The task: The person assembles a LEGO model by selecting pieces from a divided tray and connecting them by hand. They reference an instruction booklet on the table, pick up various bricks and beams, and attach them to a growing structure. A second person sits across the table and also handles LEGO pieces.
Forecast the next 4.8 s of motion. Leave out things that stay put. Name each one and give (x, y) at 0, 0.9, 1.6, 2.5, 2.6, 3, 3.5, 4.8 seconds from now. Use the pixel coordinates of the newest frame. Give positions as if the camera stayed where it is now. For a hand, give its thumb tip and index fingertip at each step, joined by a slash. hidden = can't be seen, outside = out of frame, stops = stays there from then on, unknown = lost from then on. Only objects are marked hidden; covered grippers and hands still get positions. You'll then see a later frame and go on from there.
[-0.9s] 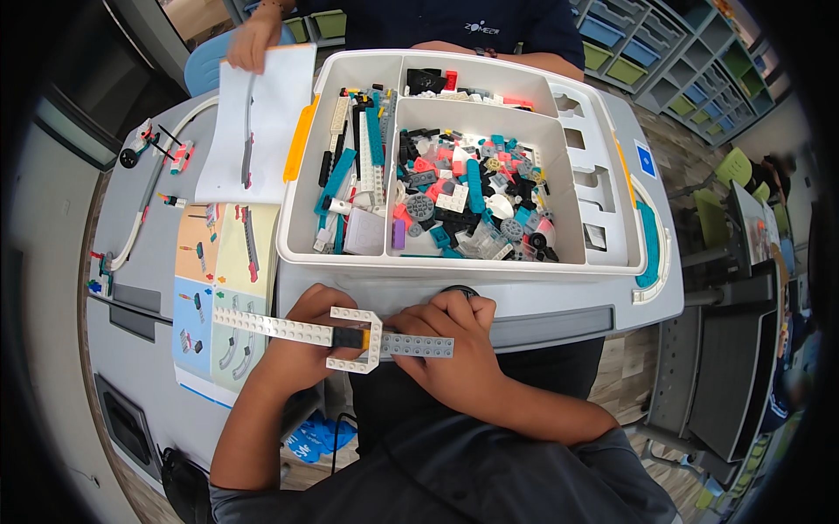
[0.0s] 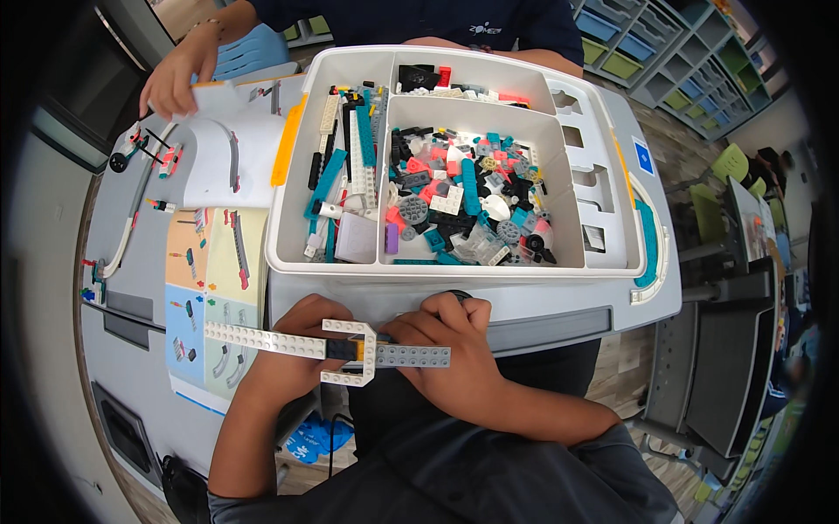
LEGO assembly with long white beam and gray plate: (340, 350) (372, 322) (424, 292) (412, 349) stops
left hand: (356, 362)/(350, 329) (365, 344)/(356, 321) (410, 336)/(410, 309) unknown
right hand: (396, 359)/(388, 332) (405, 348)/(407, 319) (485, 376)/(491, 356) (545, 418)/(570, 407) (545, 402)/(561, 394) (573, 404)/(582, 395) (575, 408)/(587, 397) (558, 420)/(563, 409)

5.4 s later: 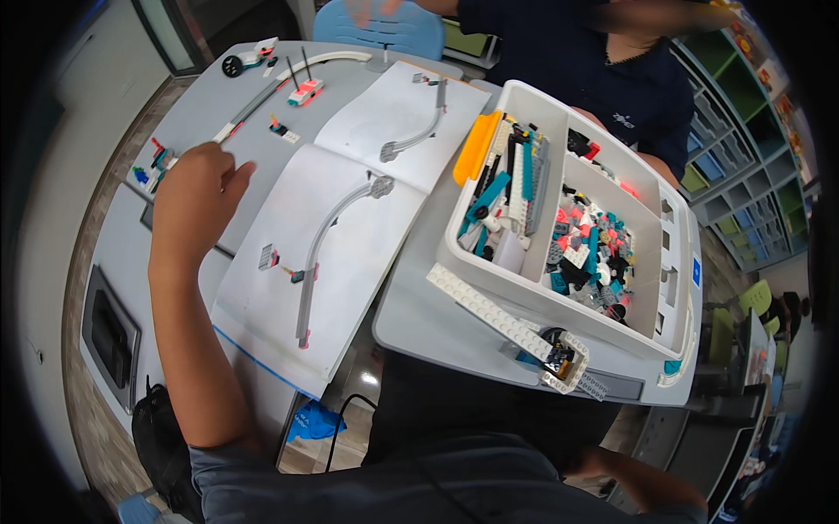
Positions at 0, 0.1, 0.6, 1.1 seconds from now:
left hand: (257, 165)/(220, 187) (260, 169)/(227, 191) (252, 394)/(192, 380) (428, 417)/(413, 416)
right hand: (558, 478)/(564, 474) (557, 483)/(563, 479) (548, 487)/(550, 485) (543, 480)/(553, 480)

